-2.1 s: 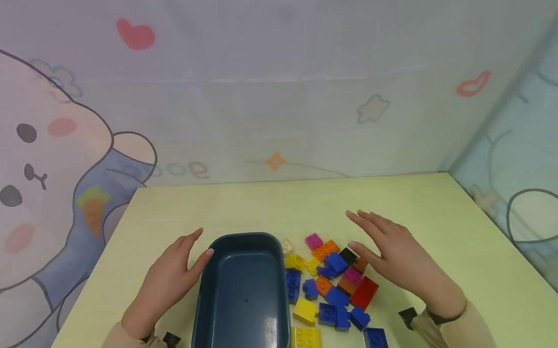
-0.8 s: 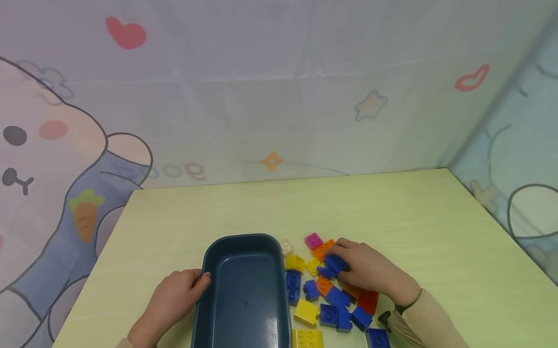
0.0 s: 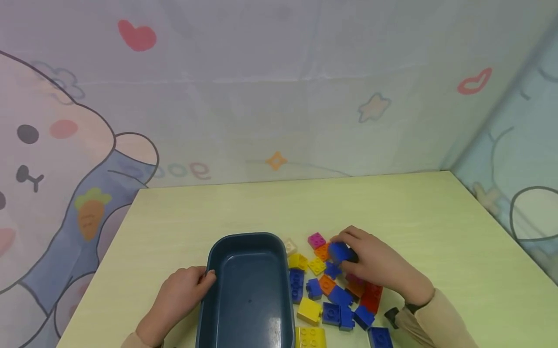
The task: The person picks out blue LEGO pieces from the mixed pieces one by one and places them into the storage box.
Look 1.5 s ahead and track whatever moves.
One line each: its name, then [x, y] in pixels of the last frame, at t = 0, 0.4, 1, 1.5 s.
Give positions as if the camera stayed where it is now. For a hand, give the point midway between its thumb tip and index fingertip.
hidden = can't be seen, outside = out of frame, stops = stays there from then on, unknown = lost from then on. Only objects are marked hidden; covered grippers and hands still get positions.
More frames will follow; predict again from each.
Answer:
blue square brick: [340, 252] [336, 247] [295, 231] [250, 239]
right hand: [338, 248] [335, 242] [298, 227] [255, 234]

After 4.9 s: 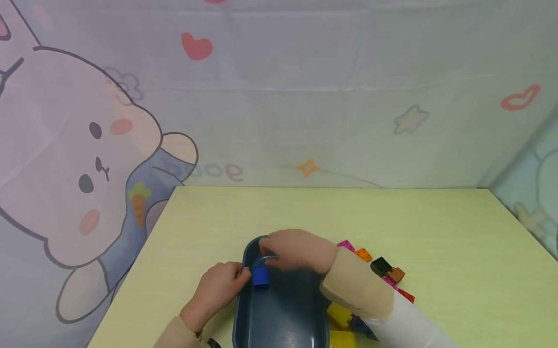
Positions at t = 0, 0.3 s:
right hand: [277, 253] [289, 250]

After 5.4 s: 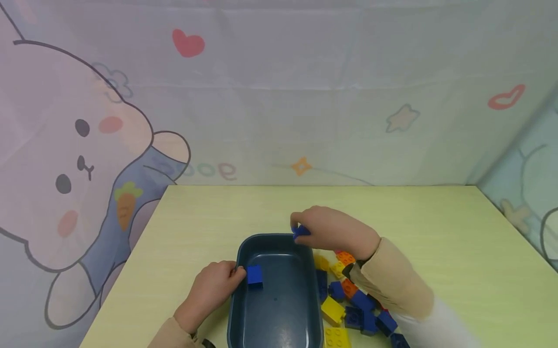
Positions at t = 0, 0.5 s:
blue star-shaped piece: [301, 232] [280, 239]
right hand: [303, 234] [285, 239]

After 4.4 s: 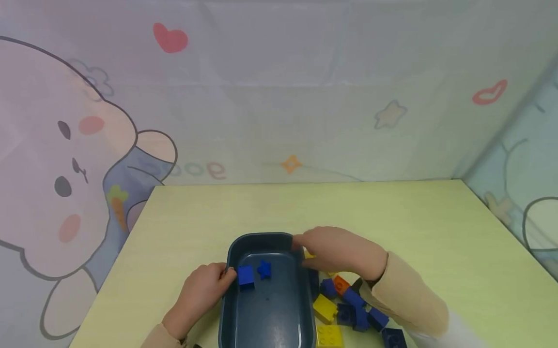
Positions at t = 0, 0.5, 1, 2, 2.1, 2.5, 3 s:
blue square brick: [345, 315] [345, 315] [345, 315] [342, 313] [342, 312] [348, 288] [337, 277]
right hand: [306, 254] [335, 277] [344, 305] [338, 309] [338, 308] [344, 286] [334, 274]

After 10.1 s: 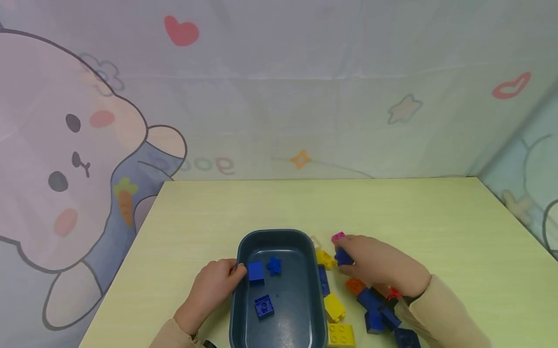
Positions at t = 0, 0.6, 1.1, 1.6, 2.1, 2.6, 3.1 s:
small blue brick: [344, 257] [354, 246] [332, 240] [304, 243] [282, 250] [271, 254] [265, 248]
right hand: [340, 255] [348, 247] [330, 242] [303, 243] [285, 248] [277, 252] [274, 245]

